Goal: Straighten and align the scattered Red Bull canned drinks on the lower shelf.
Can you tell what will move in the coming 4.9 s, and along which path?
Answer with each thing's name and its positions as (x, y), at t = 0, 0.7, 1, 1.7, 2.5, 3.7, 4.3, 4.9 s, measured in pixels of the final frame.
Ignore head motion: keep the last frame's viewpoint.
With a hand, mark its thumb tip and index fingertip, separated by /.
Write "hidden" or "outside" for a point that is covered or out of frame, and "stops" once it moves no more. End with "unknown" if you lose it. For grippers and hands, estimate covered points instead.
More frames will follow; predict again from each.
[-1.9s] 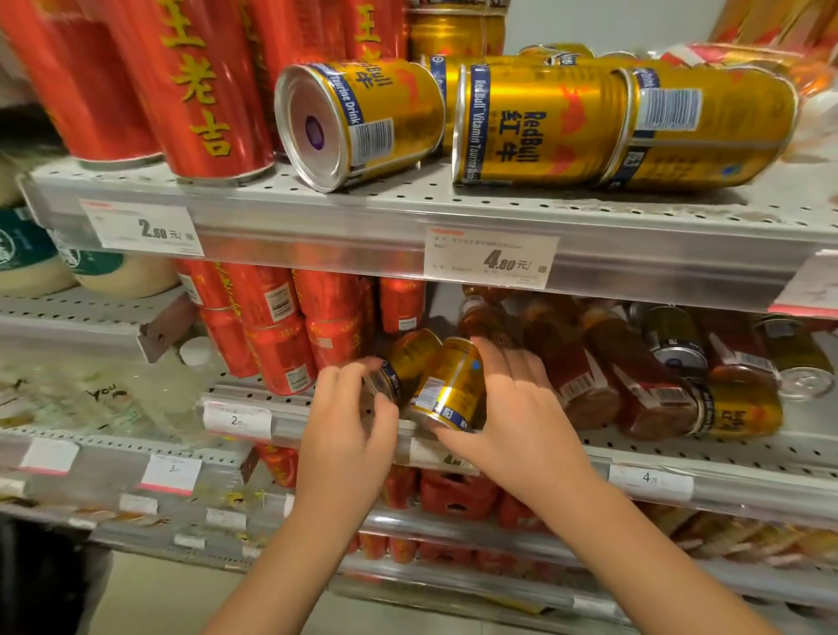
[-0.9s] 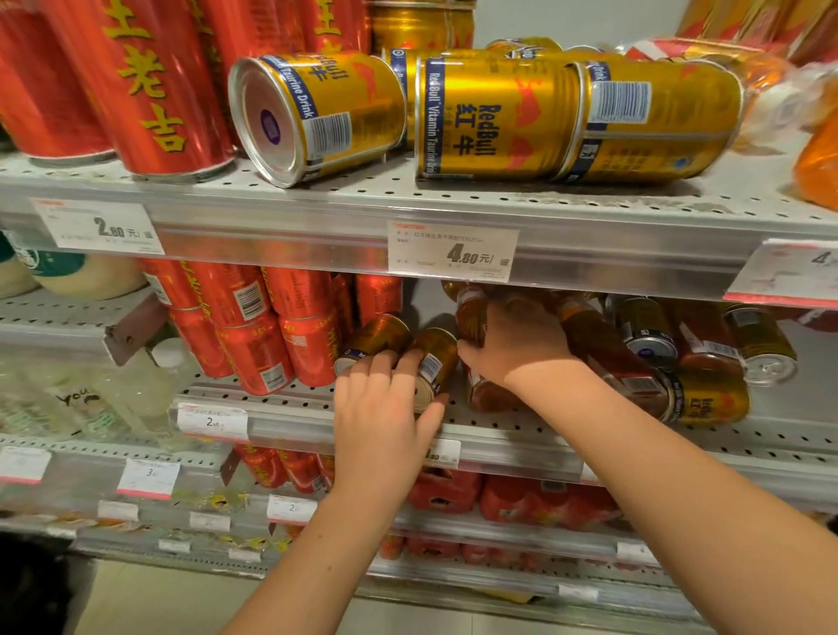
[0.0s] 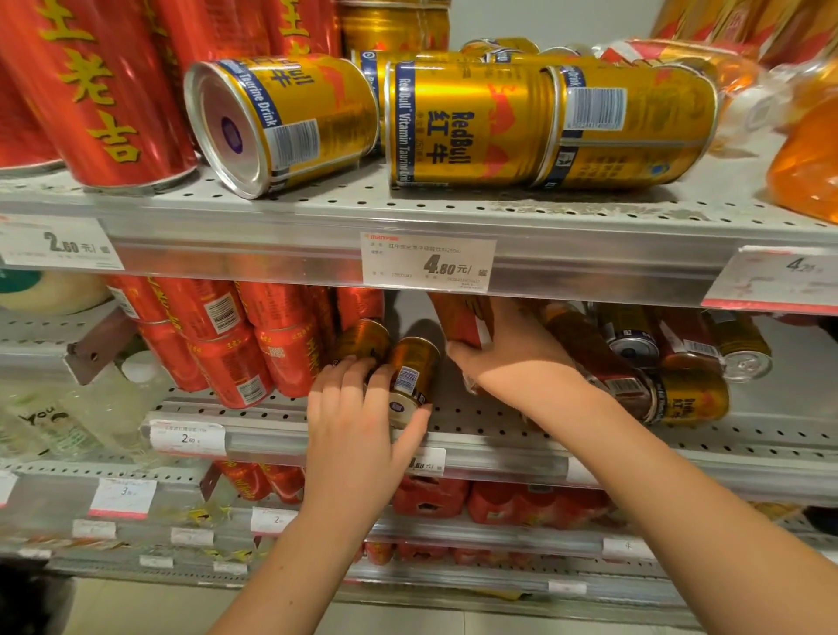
gold Red Bull can: (359, 347) (385, 366) stops
gold Red Bull can: (410, 377) (450, 390) stops
gold Red Bull can: (687, 398) (687, 398) (687, 398) (696, 393) (696, 391) (445, 304) (438, 297) (444, 305)
gold Red Bull can: (737, 344) (737, 344) (737, 344) (737, 344) (736, 346) (498, 312) (474, 328) (483, 333)
orange Dongpeng drink bottle: (465, 325) (729, 364) (795, 363) (755, 348) (777, 352) stops
left hand: (420, 407)/(381, 377) (687, 423)/(663, 398) (830, 440)/(801, 430) (733, 424)/(697, 363) (715, 419)/(680, 350) (451, 337)/(437, 310) (444, 320)/(428, 292) (531, 318)/(511, 304)
right hand: (447, 340)/(475, 297) (771, 408)/(795, 341) outside outside (749, 376)/(732, 313) (484, 340)/(500, 296) (471, 361)/(470, 294) (566, 349)/(561, 298)

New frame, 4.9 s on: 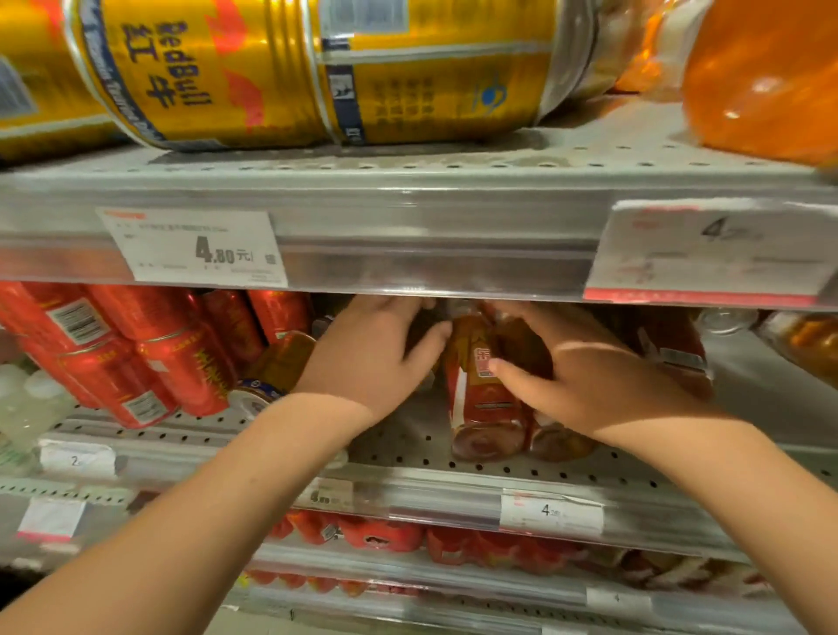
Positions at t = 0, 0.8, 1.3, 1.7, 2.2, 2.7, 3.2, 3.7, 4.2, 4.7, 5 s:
gold Red Bull can: (659, 338) (659, 338) (659, 338) (659, 338) (645, 329) (632, 321) (641, 346) (410, 345) (411, 376) (427, 390) (422, 386)
gold Red Bull can: (727, 318) (727, 318) (727, 318) (727, 318) (727, 318) (715, 295) (691, 312) (641, 323) (534, 373) (554, 413) (519, 401)
orange Dongpeng drink bottle: (672, 347) (668, 353) (710, 365) (790, 396) (818, 416) (811, 402) stops
left hand: (447, 323)/(436, 307) (657, 387)/(635, 328) (692, 390)/(711, 343) (754, 412)/(762, 361) (723, 350)/(690, 300) (672, 349)/(592, 311) (674, 381)/(615, 310) (447, 380)/(388, 319) (430, 421)/(392, 351) (430, 436)/(395, 373) (430, 420)/(395, 359)
right hand: (490, 361)/(491, 298) (672, 405)/(667, 330) (737, 411)/(771, 381) outside outside/(837, 312) (703, 328)/(694, 266) (662, 329)/(672, 280) (602, 343)/(588, 253) (492, 403)/(518, 300) (511, 447)/(532, 340) (472, 436)/(495, 326)

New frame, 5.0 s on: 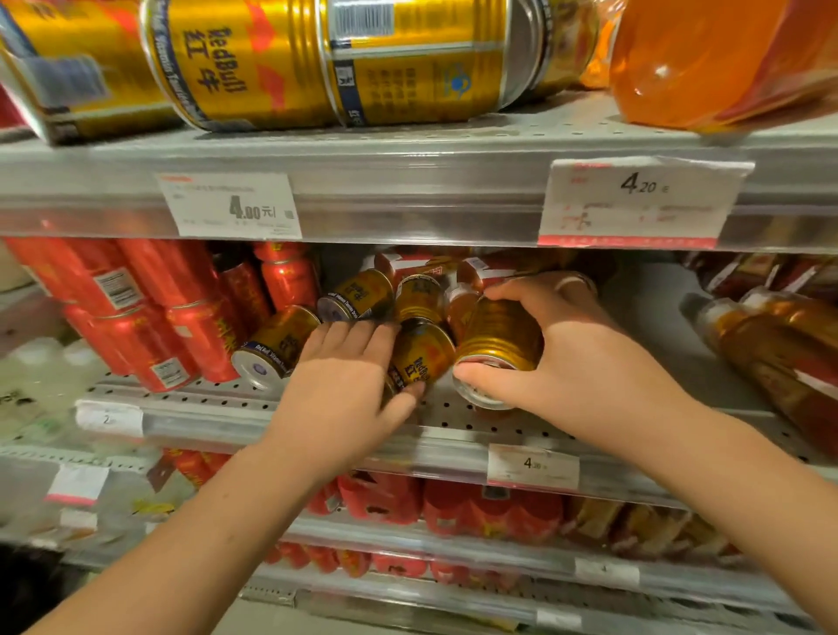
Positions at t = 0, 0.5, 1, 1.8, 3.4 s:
gold Red Bull can: (419, 356) (411, 373) stops
gold Red Bull can: (498, 350) (370, 294) (356, 278) (370, 280) (413, 272)
orange Dongpeng drink bottle: (419, 264) (435, 260) (453, 255) (426, 252) (471, 213)
left hand: (424, 379)/(394, 328) (369, 340)/(356, 266) (370, 306)/(359, 252) (376, 301)/(367, 242) (414, 253)/(405, 250)
right hand: (457, 376)/(479, 289) (345, 298)/(377, 255) (435, 247)/(444, 240) (430, 277)/(425, 244) (471, 251)/(480, 195)

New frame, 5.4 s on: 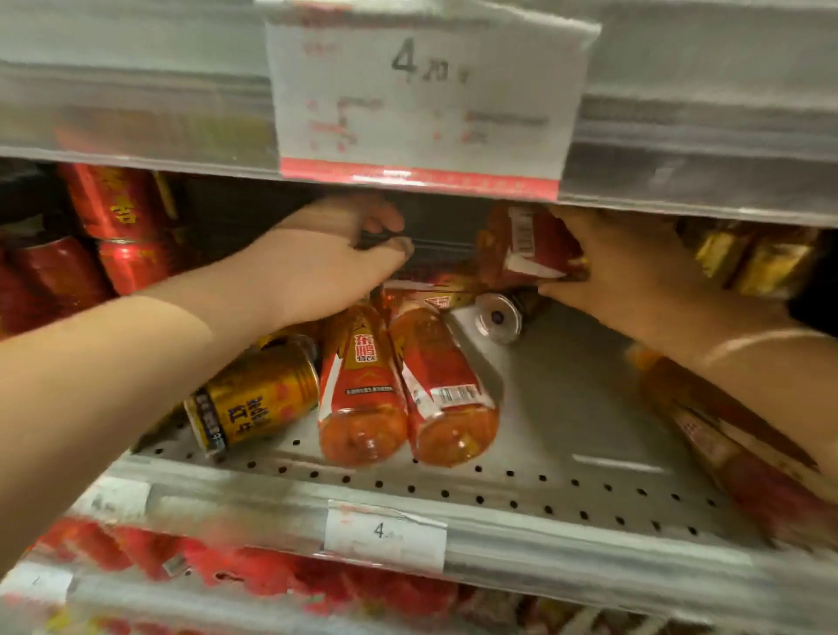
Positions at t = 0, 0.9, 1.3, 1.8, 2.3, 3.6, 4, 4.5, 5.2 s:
gold Red Bull can: (505, 312) (520, 304) (523, 297) (445, 273) (257, 299) (380, 295) (381, 299) (296, 288) (282, 305)
orange Dongpeng drink bottle: (359, 382) (359, 382) (359, 382) (359, 382) (359, 382) (359, 382) (359, 382) (359, 382) (384, 370)
orange Dongpeng drink bottle: (440, 380) (440, 380) (440, 380) (440, 380) (437, 382) (481, 354) (520, 316) (522, 311) (525, 305)
orange Dongpeng drink bottle: (530, 246) (573, 397) (565, 387) (605, 341) stops
orange Dongpeng drink bottle: (432, 291) (432, 291) (432, 291) (432, 291) (432, 291) (432, 291) (432, 291) (404, 294) (418, 295)
left hand: (415, 234)/(404, 222) (545, 301)/(515, 300) (532, 326)/(520, 318) (480, 287)/(448, 245) (233, 334)/(245, 251) (393, 315)/(364, 251) (395, 322)/(374, 249) (308, 311)/(278, 250) (258, 326)/(253, 252)
right hand: (530, 293)/(543, 196) (598, 415)/(540, 346) (608, 398)/(540, 321) (523, 319)/(503, 267) (395, 360)/(426, 333) (456, 372)/(445, 313) (494, 306)/(526, 282) (413, 327)/(394, 254) (350, 413)/(366, 313)

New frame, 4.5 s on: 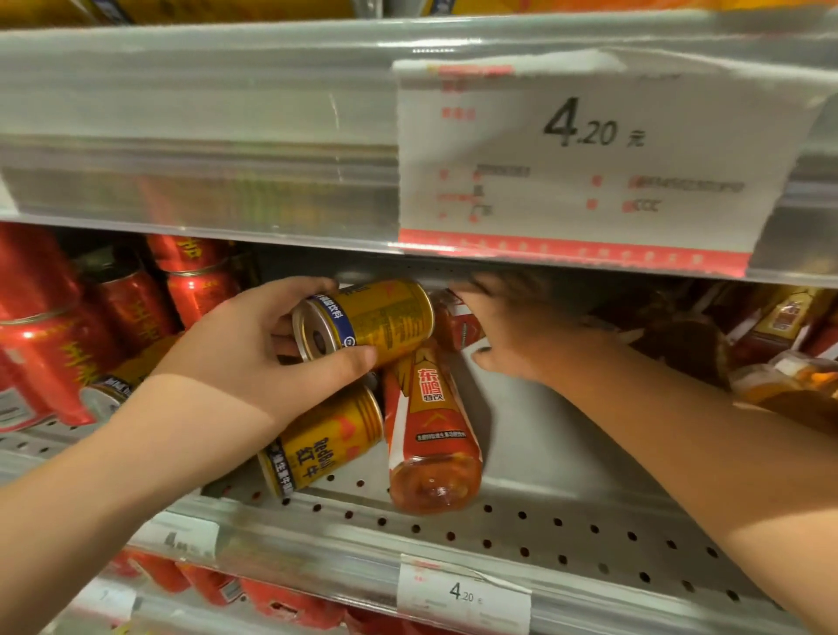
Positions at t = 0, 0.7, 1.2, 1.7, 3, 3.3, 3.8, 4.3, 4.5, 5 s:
gold Red Bull can: (351, 308) (351, 308) (351, 308) (351, 308) (372, 304) (373, 298) (376, 300) (351, 299) stops
gold Red Bull can: (364, 323) (343, 336) (435, 441) (420, 444) (407, 435) stops
orange Dongpeng drink bottle: (429, 426) (453, 407) (644, 455) (643, 447) hidden hidden (694, 480) stops
orange Dongpeng drink bottle: (461, 318) (475, 319) (475, 319) (475, 319) (461, 319) (474, 304) (494, 318) (548, 325) (555, 344) (592, 281)
left hand: (391, 358)/(352, 288) (336, 372)/(321, 287) (447, 493)/(408, 405) (414, 503)/(376, 425) (366, 301)/(382, 293) (378, 302)/(373, 278) (395, 293)/(390, 278) (580, 295)/(556, 325) (585, 291)/(555, 303) (610, 280)/(581, 238)
right hand: (472, 354)/(451, 278) (423, 458)/(435, 348) (629, 525)/(621, 420) (618, 492)/(621, 393) (431, 296)/(472, 284) (435, 318)/(457, 306) (460, 337)/(479, 280) (504, 363)/(554, 276) (504, 367)/(570, 268) (816, 484)/(771, 410)

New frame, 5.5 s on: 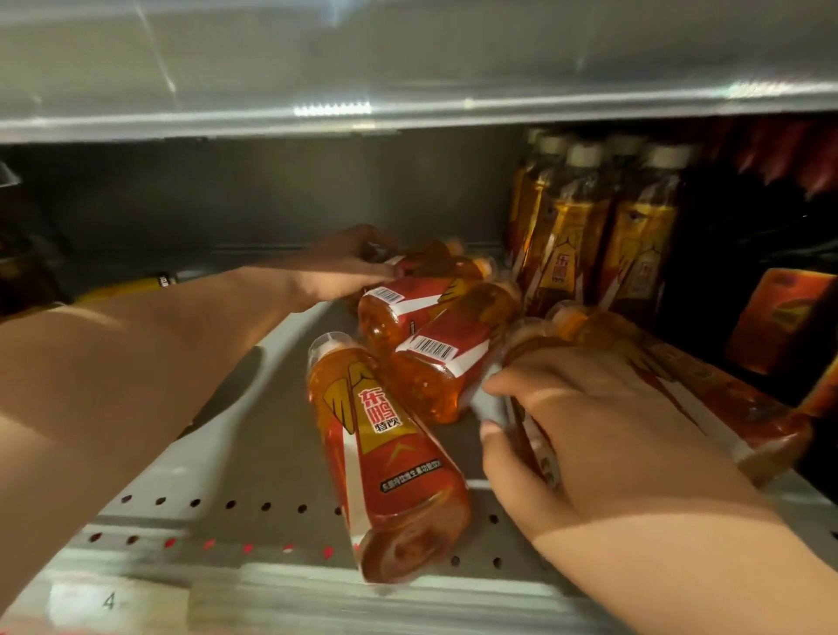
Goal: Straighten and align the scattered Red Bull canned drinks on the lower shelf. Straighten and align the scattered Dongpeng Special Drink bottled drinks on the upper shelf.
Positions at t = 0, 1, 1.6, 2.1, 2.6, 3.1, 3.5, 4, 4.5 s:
left hand: (409, 269)/(398, 249) (247, 505)/(269, 486) unknown
right hand: (482, 438)/(484, 416) (572, 554)/(536, 507) unknown

